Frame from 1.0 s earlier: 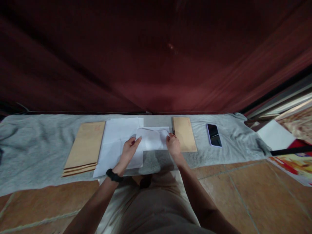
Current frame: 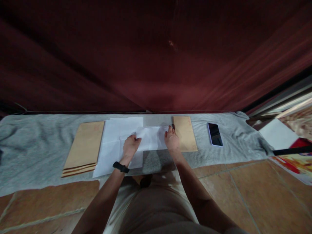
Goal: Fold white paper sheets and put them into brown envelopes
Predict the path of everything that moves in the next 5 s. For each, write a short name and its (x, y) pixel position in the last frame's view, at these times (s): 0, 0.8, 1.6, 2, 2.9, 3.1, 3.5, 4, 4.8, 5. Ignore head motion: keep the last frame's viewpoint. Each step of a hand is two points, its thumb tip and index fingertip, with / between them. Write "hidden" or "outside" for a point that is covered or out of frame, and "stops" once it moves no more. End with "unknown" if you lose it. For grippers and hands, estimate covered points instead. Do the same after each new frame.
left hand: (139, 139)/(138, 142) (139, 139)/(138, 141) (144, 137)/(142, 133) (159, 138)/(156, 130) (147, 139)/(148, 131) (149, 139)/(148, 130) (149, 139)/(145, 130) (158, 141)/(157, 132) (149, 140)/(147, 131) (149, 140)/(148, 131)
right hand: (168, 133)/(170, 128) (158, 138)/(161, 131) (158, 139)/(161, 131) (160, 140)/(161, 131) (147, 137)/(149, 130) (152, 137)/(153, 130) (157, 138)/(159, 130) (160, 140)/(160, 130) (154, 137)/(155, 130) (152, 139)/(152, 131)

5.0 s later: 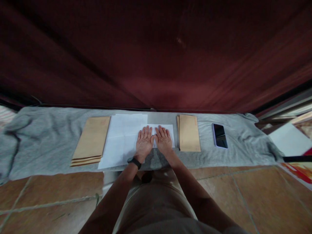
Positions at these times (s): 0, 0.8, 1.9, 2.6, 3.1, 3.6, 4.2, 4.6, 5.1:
folded white paper sheet: (157, 136) (156, 136) (162, 122) (156, 139) stops
left hand: (152, 137)/(151, 128) (140, 143)/(136, 136) (143, 127)/(146, 128) (142, 141)/(140, 130) (155, 139)/(155, 131) (154, 139)/(151, 131) (147, 140)/(144, 131) (148, 140)/(144, 131) (141, 142)/(137, 134)
right hand: (155, 136)/(156, 129) (161, 138)/(162, 130) (165, 131)/(162, 125) (158, 143)/(153, 141) (157, 143)/(157, 133) (157, 142)/(156, 133) (150, 142)/(150, 134) (158, 143)/(159, 134) (160, 144)/(161, 134)

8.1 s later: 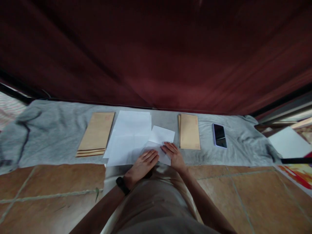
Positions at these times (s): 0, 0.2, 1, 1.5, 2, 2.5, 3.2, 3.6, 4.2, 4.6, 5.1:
folded white paper sheet: (159, 144) (158, 143) (159, 142) (159, 143) (159, 143) (159, 143) (159, 141) (160, 141) (160, 138) stops
left hand: (152, 162)/(159, 158) (151, 159)/(160, 154) (161, 157)/(162, 151) (164, 141)/(167, 134) (161, 138)/(162, 130) (160, 150)/(163, 141) (149, 154)/(154, 152) (148, 149)/(148, 151) (149, 137)/(149, 140) (149, 136)/(149, 138) (151, 138)/(151, 137)
right hand: (168, 155)/(161, 148) (170, 152)/(161, 144) (164, 160)/(161, 150) (163, 162)/(161, 151) (163, 163)/(161, 150) (163, 163)/(161, 150) (169, 156)/(163, 153) (171, 150)/(170, 152) (171, 141)/(172, 136) (170, 139)/(172, 132) (171, 138)/(172, 132)

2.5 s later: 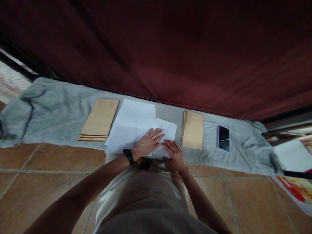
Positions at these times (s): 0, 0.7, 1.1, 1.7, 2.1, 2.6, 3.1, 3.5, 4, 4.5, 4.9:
folded white paper sheet: (160, 138) (161, 136) (162, 136) (162, 132) stops
left hand: (161, 144)/(165, 136) (150, 147)/(155, 146) (150, 142)/(149, 144) (152, 131)/(151, 133) (152, 129)/(151, 131) (154, 132)/(153, 130) (152, 132)/(153, 131) (152, 132)/(152, 131) (152, 132)/(152, 130) (153, 133)/(154, 130) (152, 134)/(154, 132)
right hand: (162, 157)/(162, 145) (169, 151)/(164, 148) (173, 147)/(171, 148) (174, 137)/(175, 132) (173, 135)/(175, 128) (173, 134)/(175, 128) (173, 134)/(174, 129) (172, 134)/(172, 129) (169, 135)/(170, 130) (171, 135)/(171, 128) (169, 137)/(168, 130)

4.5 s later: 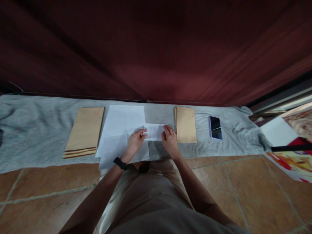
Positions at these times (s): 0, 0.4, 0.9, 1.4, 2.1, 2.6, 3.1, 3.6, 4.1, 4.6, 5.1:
left hand: (146, 135)/(147, 132) (146, 137)/(147, 133) (145, 137)/(147, 131) (148, 141)/(156, 135) (147, 142)/(154, 135) (152, 139)/(154, 132) (153, 139)/(154, 131) (154, 138)/(154, 131) (154, 138)/(154, 130) stops

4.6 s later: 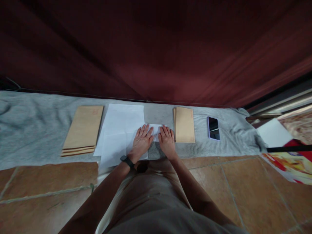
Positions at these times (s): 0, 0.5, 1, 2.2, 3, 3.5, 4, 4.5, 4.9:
left hand: (153, 137)/(153, 128) (153, 137)/(153, 128) (153, 137)/(153, 128) (144, 134)/(144, 125) (151, 139)/(152, 130) (151, 139)/(152, 130) (150, 139)/(152, 130) (145, 139)/(148, 130) (156, 145)/(157, 135)
right hand: (160, 135)/(160, 128) (160, 135)/(160, 128) (159, 136)/(160, 128) (153, 139)/(154, 130) (154, 137)/(154, 129) (160, 138)/(163, 129) (151, 143)/(153, 133) (156, 146)/(162, 135) (157, 146)/(161, 135)

